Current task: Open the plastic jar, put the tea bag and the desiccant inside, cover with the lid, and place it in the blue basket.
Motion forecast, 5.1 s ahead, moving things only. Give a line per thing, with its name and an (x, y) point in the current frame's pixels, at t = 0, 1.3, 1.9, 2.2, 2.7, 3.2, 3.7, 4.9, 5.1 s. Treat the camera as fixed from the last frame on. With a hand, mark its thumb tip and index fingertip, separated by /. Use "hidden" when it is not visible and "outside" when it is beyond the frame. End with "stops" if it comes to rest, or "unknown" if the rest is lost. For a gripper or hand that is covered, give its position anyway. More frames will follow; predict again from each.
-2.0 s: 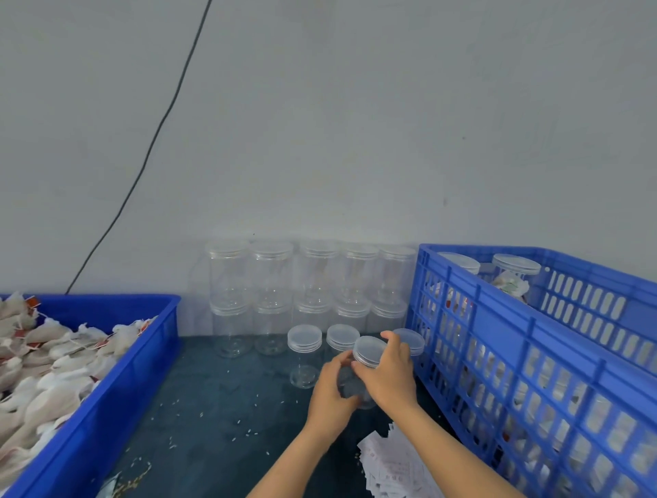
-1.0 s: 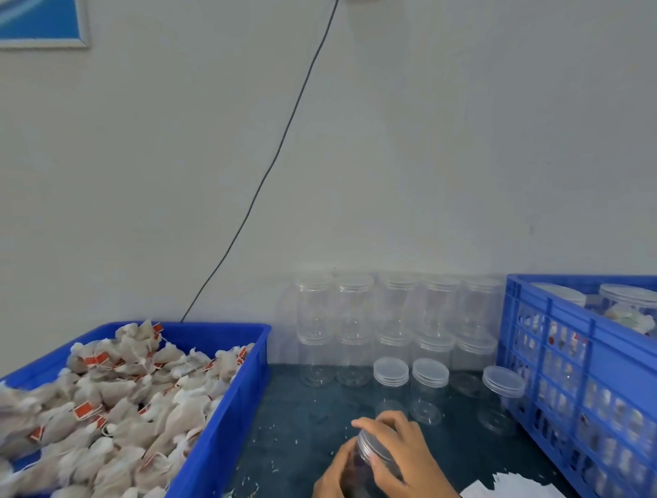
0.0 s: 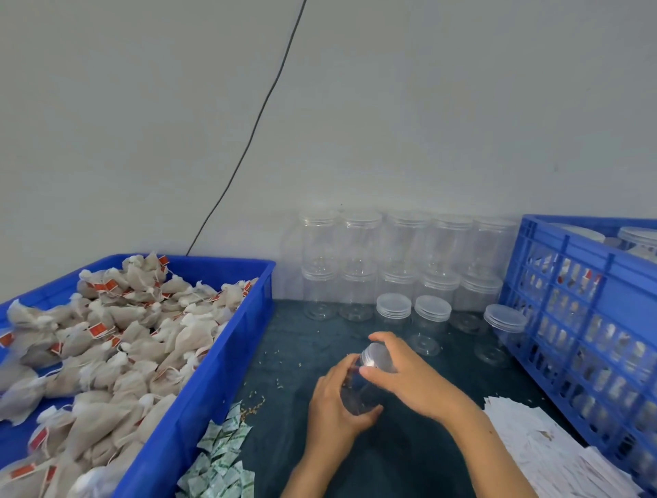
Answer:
clear plastic jar: (361, 386) (343, 385) (338, 382) stops
clear plastic jar lid: (379, 358) (386, 395) stops
tea bag with red tag: hidden hidden hidden hidden hidden hidden (181, 267) (342, 308) (346, 309)
tea bag with red tag: hidden hidden hidden hidden hidden hidden (169, 277) (309, 311) (303, 310)
tea bag with red tag: hidden hidden hidden hidden hidden hidden (169, 265) (295, 308) (284, 306)
left hand: (383, 413)/(361, 357) (362, 405)/(340, 368) (311, 350)/(297, 320) (197, 302)/(202, 284) (220, 326)/(189, 312) (185, 314)/(166, 307) (177, 254)/(189, 254) (323, 288)/(317, 302) (308, 292)/(303, 302)
right hand: (358, 366)/(365, 332) (383, 416)/(383, 371) (400, 356)/(380, 323) (331, 304)/(298, 291) (240, 355)/(209, 332) (242, 352)/(209, 336) (238, 320)/(228, 301) (341, 296)/(346, 300) (353, 296)/(357, 302)

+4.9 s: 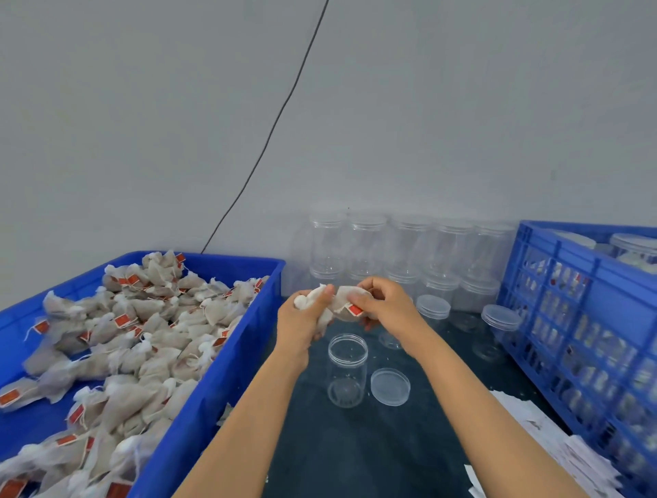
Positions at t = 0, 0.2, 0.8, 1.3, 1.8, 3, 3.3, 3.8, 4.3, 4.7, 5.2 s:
tea bag with red tag: (350, 303) (353, 304) (344, 339) (338, 376) (338, 376) (338, 376) (338, 376) hidden hidden hidden hidden
tea bag with red tag: (319, 306) (313, 306) (324, 330) (323, 328) (335, 320) (349, 373) (351, 382) (348, 386) stops
tea bag with red tag: (306, 303) (295, 302) (306, 327) (307, 327) (317, 321) (320, 324) (327, 326) (355, 341) (353, 369) stops
left hand: (332, 285)/(326, 298) (318, 289)/(313, 298) (323, 315)/(320, 323) (324, 314)/(320, 317) (340, 317)/(331, 313) (328, 328)/(324, 309) (316, 327)/(319, 308) (353, 329)/(347, 326) (344, 337)/(339, 325) (329, 323)/(335, 318) (296, 351)/(304, 350)
right hand: (349, 293)/(353, 296) (360, 293)/(363, 298) (340, 323)/(343, 326) (356, 326)/(341, 328) (349, 307)/(349, 300) (358, 338)/(333, 344) (357, 347)/(358, 366) (342, 325)/(348, 320) (356, 348)/(348, 349) (366, 342)/(337, 348) (364, 347)/(341, 350)

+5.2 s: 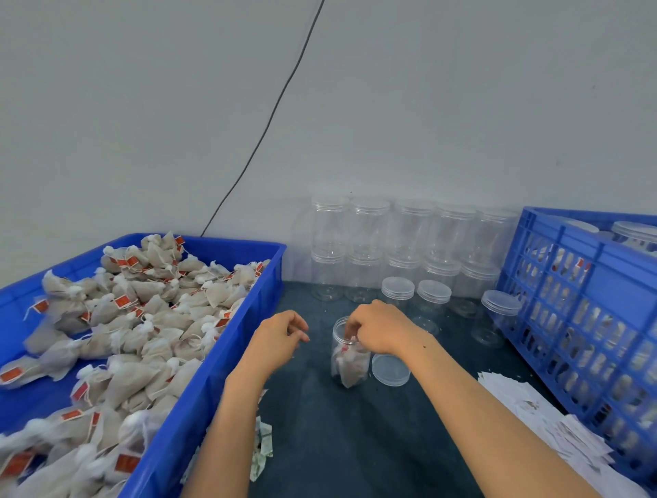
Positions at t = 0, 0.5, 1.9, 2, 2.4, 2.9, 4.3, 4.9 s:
clear plastic jar: (350, 353) (350, 353) (350, 353) (350, 353) (350, 353) (349, 351) (363, 359) (358, 356)
white paper slip: hidden hidden hidden hidden (472, 390) (479, 395) (371, 334) (365, 350)
left hand: (299, 332)/(307, 331) (261, 398)/(262, 380) (355, 310)/(354, 306) (352, 309)/(352, 305) (349, 310)/(352, 312) (369, 351)/(337, 322) (377, 385)/(359, 341) (376, 381)/(357, 340)
right hand: (367, 329)/(344, 332) (376, 348)/(346, 337) (467, 371)/(441, 362) (482, 371)/(457, 359) (465, 393)/(466, 380) (471, 408)/(481, 392) (375, 328)/(377, 327) (372, 340)/(368, 335)

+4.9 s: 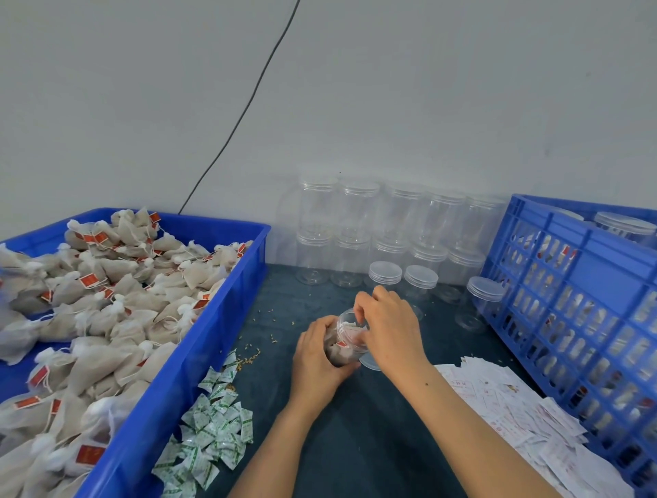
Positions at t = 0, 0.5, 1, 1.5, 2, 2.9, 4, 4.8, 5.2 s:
clear plastic jar: (344, 340) (345, 338) (338, 330) (341, 326) (347, 331) (334, 352) (328, 346) (344, 341) (339, 338)
clear plastic jar lid: (370, 360) (370, 360) (375, 352) (390, 317) (388, 318) (349, 327) (347, 338) (369, 338) (363, 328)
white paper slip: (352, 334) (346, 330) (343, 319) (350, 305) (366, 315) hidden hidden hidden hidden
left hand: (362, 365)/(343, 323) (360, 363)/(341, 324) (353, 358)/(320, 319) (360, 349)/(330, 317) (350, 345)/(339, 323) (329, 335)/(356, 364) (320, 320)/(343, 347) (329, 323)/(334, 328) (322, 319)/(341, 335)
right hand: (359, 324)/(356, 318) (368, 322)/(343, 326) (360, 367)/(387, 319) (375, 334)/(398, 273) (373, 336)/(382, 270) (351, 346)/(326, 307) (342, 342)/(334, 311) (355, 312)/(356, 319) (351, 315)/(362, 321)

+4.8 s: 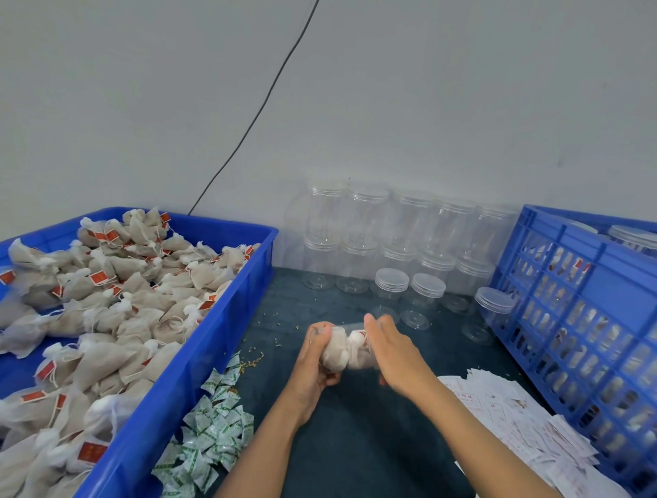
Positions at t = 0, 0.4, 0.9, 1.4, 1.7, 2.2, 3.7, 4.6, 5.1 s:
clear plastic jar: (348, 348) (344, 345) (355, 339) (415, 347) (481, 292) outside hidden hidden hidden
clear plastic jar lid: (374, 346) (368, 336) (379, 324) (419, 307) (485, 249) outside hidden hidden hidden
clear plastic jar: (388, 300) (388, 300) (388, 300) (388, 300) (388, 300) (388, 300) (388, 300) (390, 297) (381, 334)
clear plastic jar lid: (391, 279) (391, 279) (391, 279) (391, 279) (391, 279) (391, 279) (391, 279) (390, 276) (396, 311)
left hand: (333, 329)/(339, 334) (327, 324)/(346, 342) (340, 323)/(340, 333) (430, 373)/(407, 339) (504, 311)/(477, 287) (652, 232)/outside (446, 210)/(473, 236) (394, 303)/(375, 284) (404, 359)/(380, 312)
right hand: (360, 318)/(361, 326) (357, 322)/(367, 328) (371, 305)/(369, 314) (403, 304)/(422, 281) (465, 255)/(505, 223) outside (565, 235)/(552, 232) (411, 288)/(405, 270) (377, 301)/(386, 308)

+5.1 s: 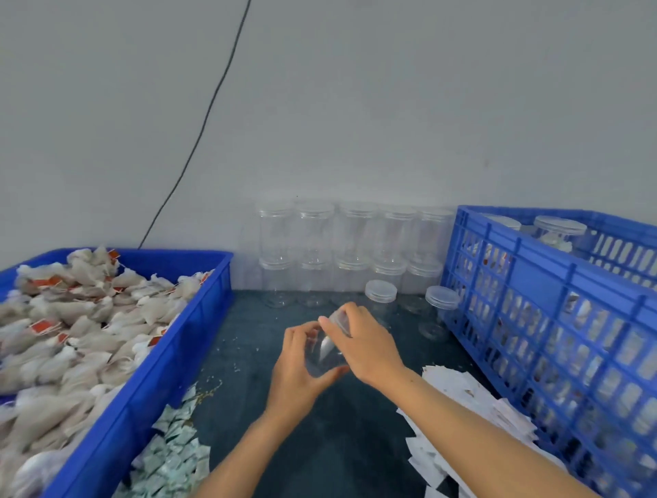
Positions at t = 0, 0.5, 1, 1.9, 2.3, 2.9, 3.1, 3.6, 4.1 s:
clear plastic jar: (324, 348) (308, 404) (303, 385) (287, 370) (295, 377) stops
clear plastic jar lid: (338, 323) (323, 368) (318, 360) (337, 347) (339, 388) stops
left hand: (352, 369)/(326, 326) (337, 418)/(334, 376) (325, 406)/(306, 366) (314, 377)/(287, 356) (315, 393)/(291, 362) (278, 408)/(278, 374) (244, 352)/(246, 355) (150, 349)/(137, 325) (154, 365)/(162, 335)
right hand: (321, 316)/(334, 321) (309, 367)/(300, 358) (317, 382)/(293, 342) (322, 369)/(327, 334) (331, 401)/(342, 374) (353, 343)/(343, 339) (315, 296)/(299, 294) (189, 325)/(164, 313) (181, 341)/(147, 326)

